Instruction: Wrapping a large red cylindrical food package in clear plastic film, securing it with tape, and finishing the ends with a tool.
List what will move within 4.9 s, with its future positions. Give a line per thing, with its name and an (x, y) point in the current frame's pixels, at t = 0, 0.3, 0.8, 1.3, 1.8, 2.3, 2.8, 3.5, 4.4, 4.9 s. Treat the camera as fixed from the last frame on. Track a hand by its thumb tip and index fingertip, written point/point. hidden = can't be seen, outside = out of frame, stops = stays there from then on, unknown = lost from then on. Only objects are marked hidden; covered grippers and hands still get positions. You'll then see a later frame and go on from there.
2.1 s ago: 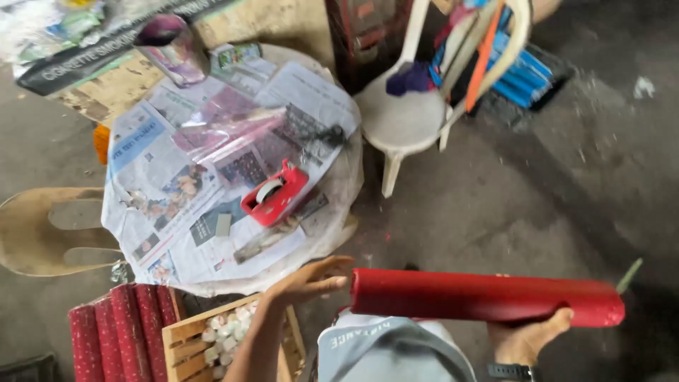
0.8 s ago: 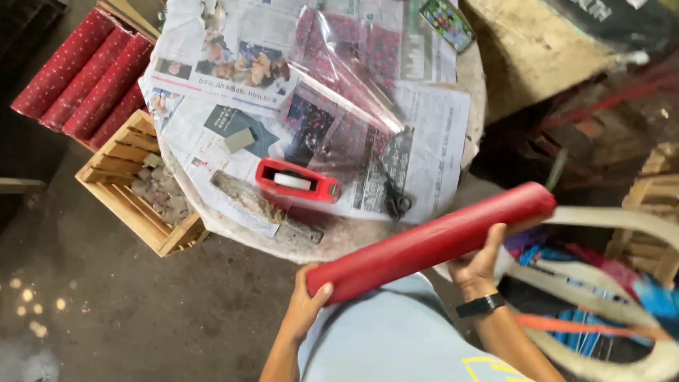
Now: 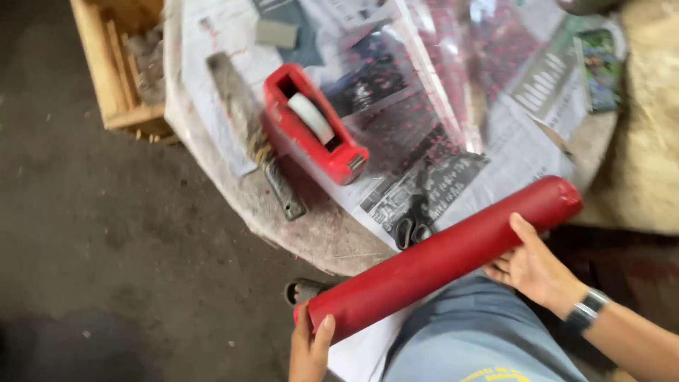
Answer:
large red cylinder: (440, 258) (457, 254) (469, 247) (473, 266) (467, 247) (478, 265) (471, 271) (459, 268) (440, 345) (434, 360)
long knife with worn handle: (255, 138) (255, 138) (255, 138) (255, 138) (255, 138) (255, 138) (255, 138) (228, 177) (359, 338) (363, 328)
black scissors: (415, 215) (415, 215) (415, 215) (415, 215) (393, 206) (384, 198) stops
left hand: (328, 318)/(319, 299) (355, 339)/(333, 306) (355, 335)/(342, 311) (345, 325)/(337, 304) (348, 328)/(338, 312) (367, 250)/(364, 241) (361, 206)/(361, 190) (263, 262)/(261, 250) outside outside
right hand: (514, 216)/(488, 227) (523, 203)/(493, 219) (524, 213)/(487, 226) (510, 271)/(484, 253) (404, 270)/(382, 240) (428, 306)/(419, 287) (430, 307)/(423, 289) (426, 295)/(408, 283) (372, 349)/(351, 359) (371, 365)/(359, 366)

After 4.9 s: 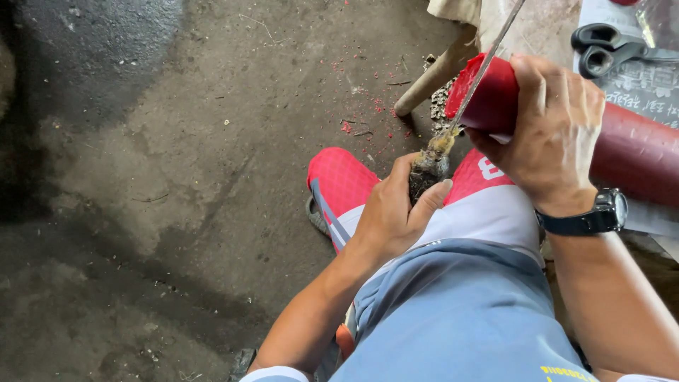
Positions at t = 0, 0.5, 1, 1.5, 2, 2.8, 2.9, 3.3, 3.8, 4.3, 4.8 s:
large red cylinder: (610, 136) (594, 138) (599, 138) (600, 131) (598, 137) (593, 148) (598, 149) (611, 135) (598, 138) (594, 143) (600, 141)
long knife with worn handle: (456, 122) (452, 131) (432, 131) (483, 105) (475, 105) (436, 115) (430, 117) (484, 98) (460, 94) (478, 98) (471, 97)
left hand: (445, 184)/(427, 161) (435, 191)/(419, 172) (406, 194)/(391, 177) (431, 185)/(414, 162) (427, 180)/(409, 160) (410, 177)/(394, 167) (409, 180)/(393, 167) (431, 180)/(411, 157) (421, 169)/(402, 153) (434, 175)/(413, 152) (433, 173)/(415, 153)
right hand: (468, 122)/(514, 60) (464, 125)/(501, 69) (468, 126)/(506, 57) (481, 140)/(505, 83) (493, 141)/(503, 69) (481, 146)/(484, 73) (485, 142)/(491, 68) (479, 125)/(510, 68) (479, 127)/(495, 55) (475, 129)/(495, 63) (477, 128)/(496, 56)

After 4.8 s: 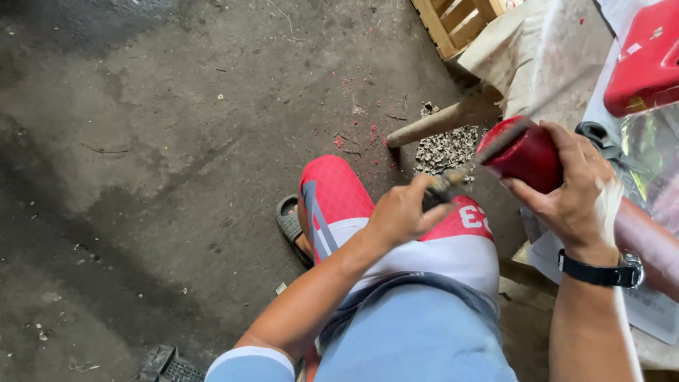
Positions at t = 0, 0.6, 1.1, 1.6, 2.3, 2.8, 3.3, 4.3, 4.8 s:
large red cylinder: (615, 221) (612, 236) (608, 236) (600, 240) (599, 243) (598, 244) (609, 245) (666, 244) outside
long knife with worn handle: (490, 152) (474, 147) (498, 173) (482, 179) (471, 173) (500, 186) (476, 172) (532, 46) outside
left hand: (452, 209)/(436, 186) (445, 212)/(423, 195) (456, 241)/(425, 221) (442, 243)/(414, 225) (436, 234)/(412, 216) (449, 245)/(426, 219) (440, 231)/(418, 208) (491, 109)/(490, 51) (611, 26)/outside
right hand: (506, 180)/(544, 124) (502, 196)/(546, 138) (486, 198)/(549, 149) (473, 198)/(535, 152) (483, 196)/(538, 147) (475, 191)/(543, 170) (481, 194)/(538, 146) (575, 228)/(639, 191) (621, 236)/(670, 197)

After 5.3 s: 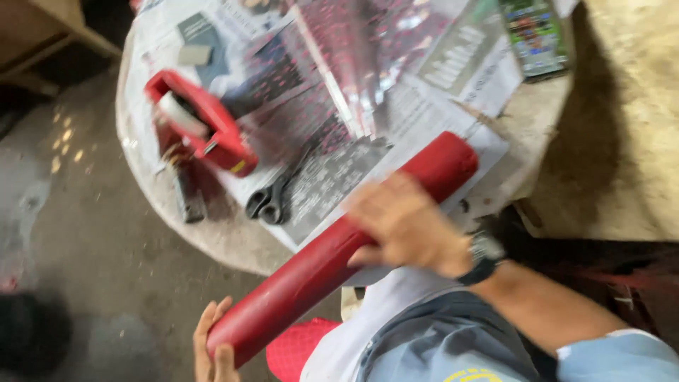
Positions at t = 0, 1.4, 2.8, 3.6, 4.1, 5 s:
large red cylinder: (345, 247) (363, 214) (361, 213) (354, 206) stops
clear plastic film with pink dots: (350, 69) (350, 69) (345, 69) (379, 76) (372, 80) (326, 142)
left hand: (222, 348)/(211, 308) (207, 331)/(212, 296) (234, 335)/(231, 312) (225, 330)/(209, 309) (217, 289)/(200, 264) (62, 272)/(121, 175)
right hand: (352, 264)/(346, 209) (466, 139)/(480, 118) (386, 32)/(401, 41) outside outside (513, 169)/(488, 181)

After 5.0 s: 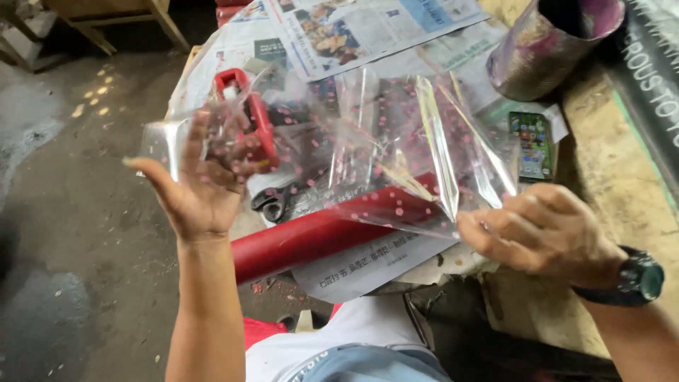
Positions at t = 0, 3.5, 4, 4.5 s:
clear plastic film with pink dots: (350, 154) (406, 155) (406, 102) (347, 163)
left hand: (132, 166)/(202, 118) (375, 244)/(364, 189) (379, 160)/(359, 135) (331, 216)/(338, 172)

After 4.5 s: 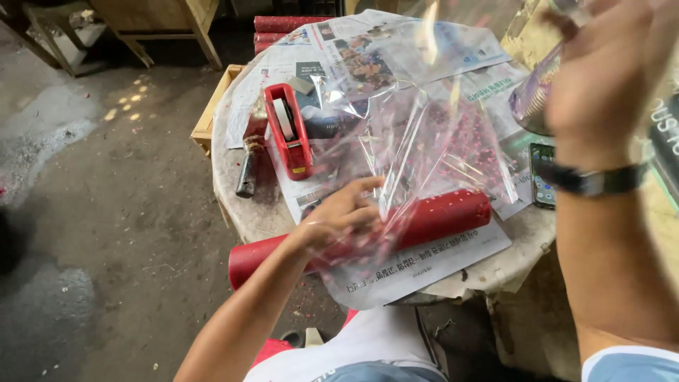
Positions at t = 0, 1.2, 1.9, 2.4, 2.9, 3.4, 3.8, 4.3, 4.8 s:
large red cylinder: (361, 239) (361, 239) (361, 239) (361, 239) (361, 239) (361, 239) (360, 235) (367, 232) (382, 242)
clear plastic film with pink dots: (398, 164) (365, 203) (354, 214) (361, 217) (363, 212) (359, 220) (359, 221) (366, 219) (377, 229)
left hand: (375, 214)/(378, 178) (223, 281)/(224, 269) (198, 269)/(199, 272) (210, 256)/(213, 260) (190, 271)/(199, 269) (123, 285)/(151, 312) (159, 288)/(163, 294) (200, 281)/(200, 270) (236, 297)/(238, 279)

